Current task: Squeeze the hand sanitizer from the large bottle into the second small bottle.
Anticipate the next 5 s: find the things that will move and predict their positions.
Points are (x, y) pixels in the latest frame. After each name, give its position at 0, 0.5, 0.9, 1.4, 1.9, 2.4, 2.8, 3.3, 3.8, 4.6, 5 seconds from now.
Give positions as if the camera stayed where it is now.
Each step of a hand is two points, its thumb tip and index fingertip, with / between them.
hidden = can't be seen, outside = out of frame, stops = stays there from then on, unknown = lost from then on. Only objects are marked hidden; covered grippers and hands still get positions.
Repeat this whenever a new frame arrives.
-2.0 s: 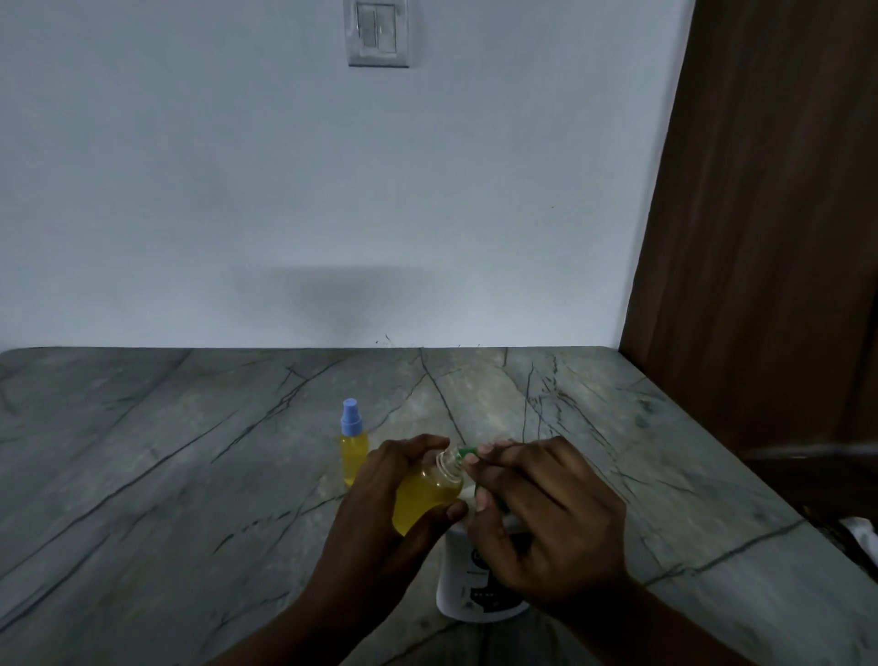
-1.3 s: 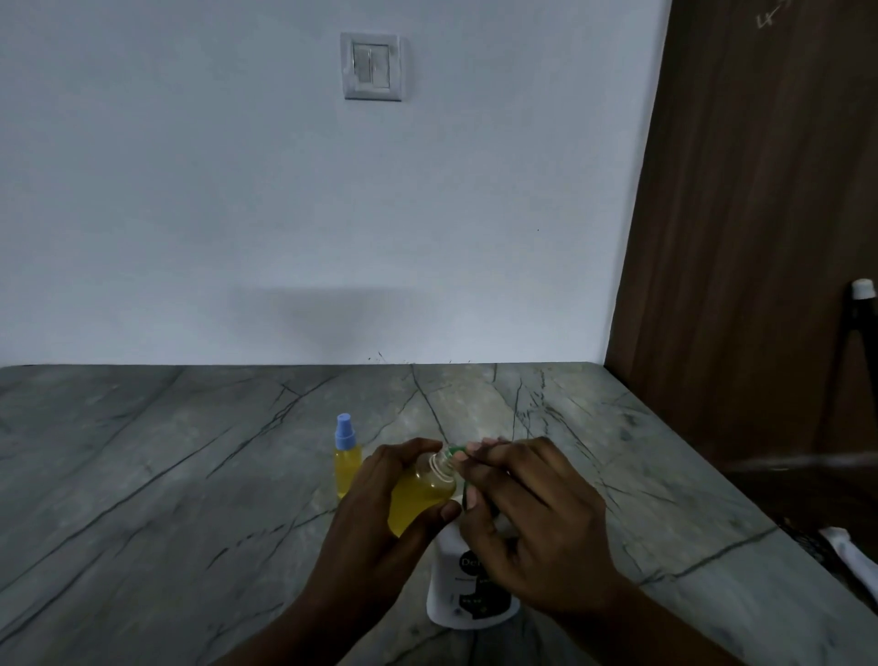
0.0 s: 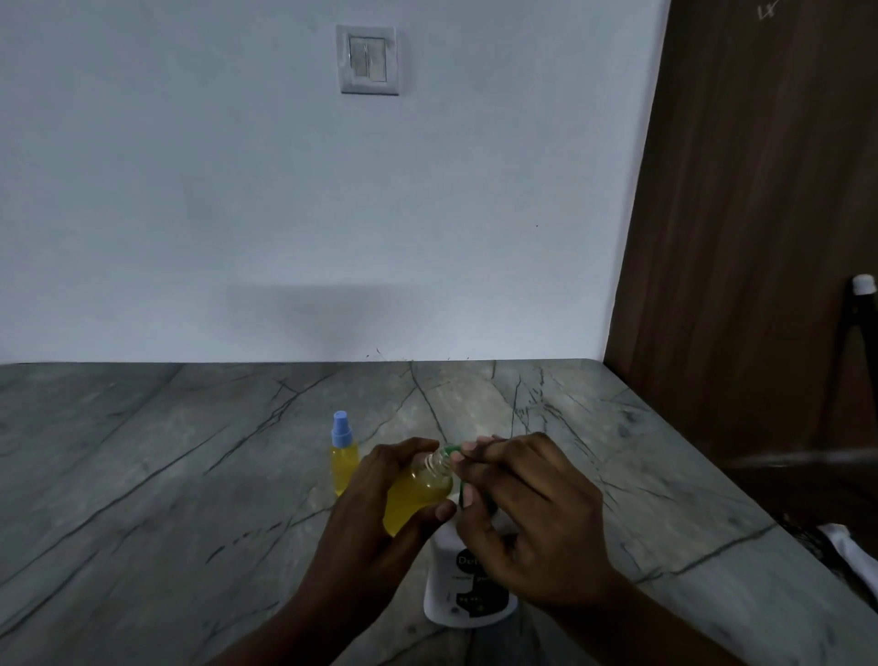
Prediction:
right hand: (469, 469)/(456, 461) (466, 479)/(457, 470) (468, 468)/(459, 456) (471, 467)/(462, 447) (471, 481)/(462, 467) (477, 468)/(467, 451) (476, 476)/(467, 457) (473, 472)/(464, 459) (478, 469)/(464, 451) (472, 468)/(460, 453) (475, 460)/(463, 443)

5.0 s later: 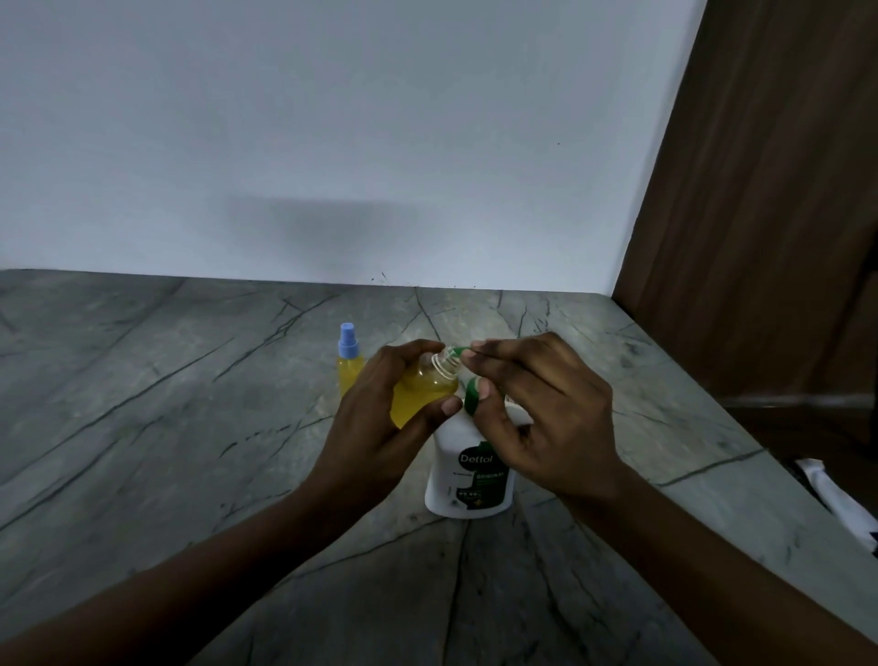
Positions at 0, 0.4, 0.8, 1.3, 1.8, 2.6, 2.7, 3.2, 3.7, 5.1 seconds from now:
right hand: (485, 363)/(472, 348) (483, 376)/(470, 366) (482, 370)/(472, 363) (484, 369)/(472, 356) (480, 374)/(469, 371) (485, 370)/(470, 360) stops

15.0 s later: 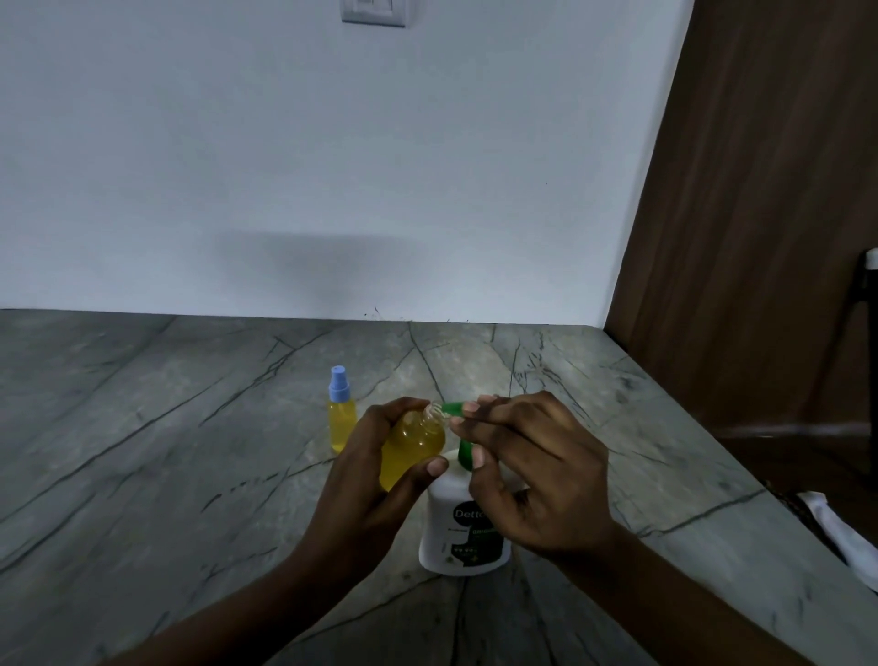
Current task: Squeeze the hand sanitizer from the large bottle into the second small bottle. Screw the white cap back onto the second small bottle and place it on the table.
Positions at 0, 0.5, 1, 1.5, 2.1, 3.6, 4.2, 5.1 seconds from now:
small clear round bottle of yellow liquid: (410, 448) (410, 445) (407, 441) (383, 440) (364, 471) (365, 514) stops
white spray cap with dip tube: hidden hidden hidden hidden hidden (573, 509) (582, 474) (394, 387)
left hand: (444, 456)/(429, 406) (444, 457)/(429, 406) (438, 451)/(424, 404) (408, 445)/(394, 404) (390, 461)/(376, 433) (405, 526)/(371, 473) (405, 533)/(375, 473) (395, 514)/(381, 470)
right hand: (484, 425)/(461, 414) (477, 429)/(462, 418) (479, 426)/(459, 412) (480, 422)/(462, 411) (447, 451)/(453, 364) (545, 463)/(559, 456) (569, 472)/(563, 461) (388, 393)/(402, 372)

